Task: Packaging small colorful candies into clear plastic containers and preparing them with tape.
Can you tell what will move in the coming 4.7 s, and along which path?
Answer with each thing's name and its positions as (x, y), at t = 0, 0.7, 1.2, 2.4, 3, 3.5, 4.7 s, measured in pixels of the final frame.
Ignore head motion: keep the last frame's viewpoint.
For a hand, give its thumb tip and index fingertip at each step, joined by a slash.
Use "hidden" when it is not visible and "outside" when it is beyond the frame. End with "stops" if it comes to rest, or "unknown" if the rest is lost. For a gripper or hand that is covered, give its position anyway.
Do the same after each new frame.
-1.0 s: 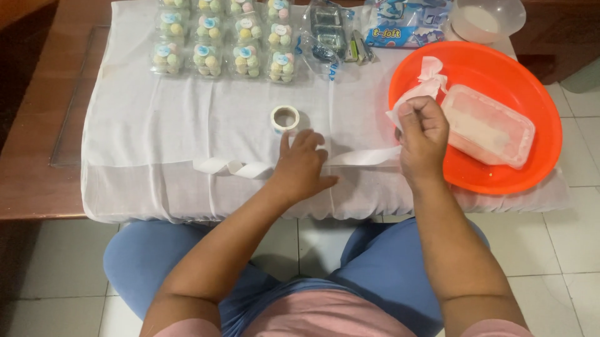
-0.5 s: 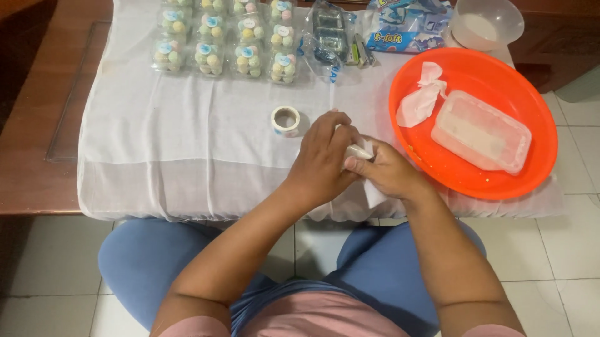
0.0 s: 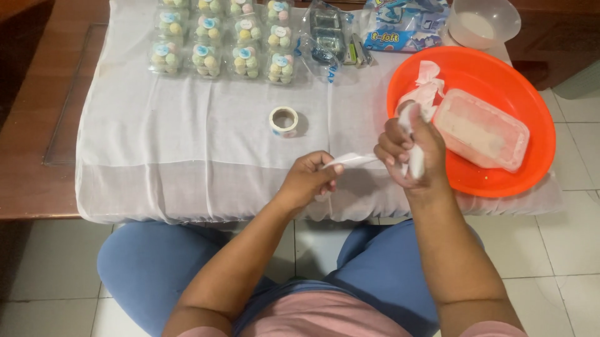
white backing paper strip: (386, 157) (342, 160) (330, 174) (311, 153) (312, 161) (314, 167) (302, 165)
left hand: (341, 168)/(334, 170) (314, 139)/(344, 131) (313, 135)/(342, 147) (319, 148)/(315, 143) (294, 131)/(315, 147) (313, 142)/(314, 137) (277, 128)/(306, 153)
right hand: (421, 102)/(408, 119) (340, 152)/(340, 161) (322, 196)/(319, 158) (332, 164)/(327, 148) (324, 178)/(320, 170) (316, 179)/(312, 180) (327, 175)/(322, 159)

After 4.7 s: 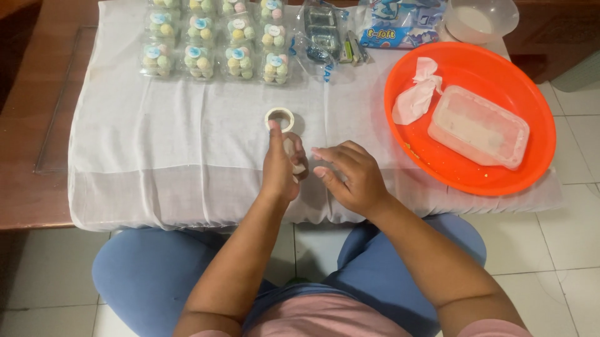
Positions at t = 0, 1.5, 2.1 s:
white backing paper strip: (293, 159) (410, 122) outside
left hand: (267, 122)/(298, 147) (288, 99)/(276, 72) (255, 91)/(247, 76)
right hand: (318, 169)/(313, 153) (426, 96)/(407, 115) (509, 7)/(511, 4)

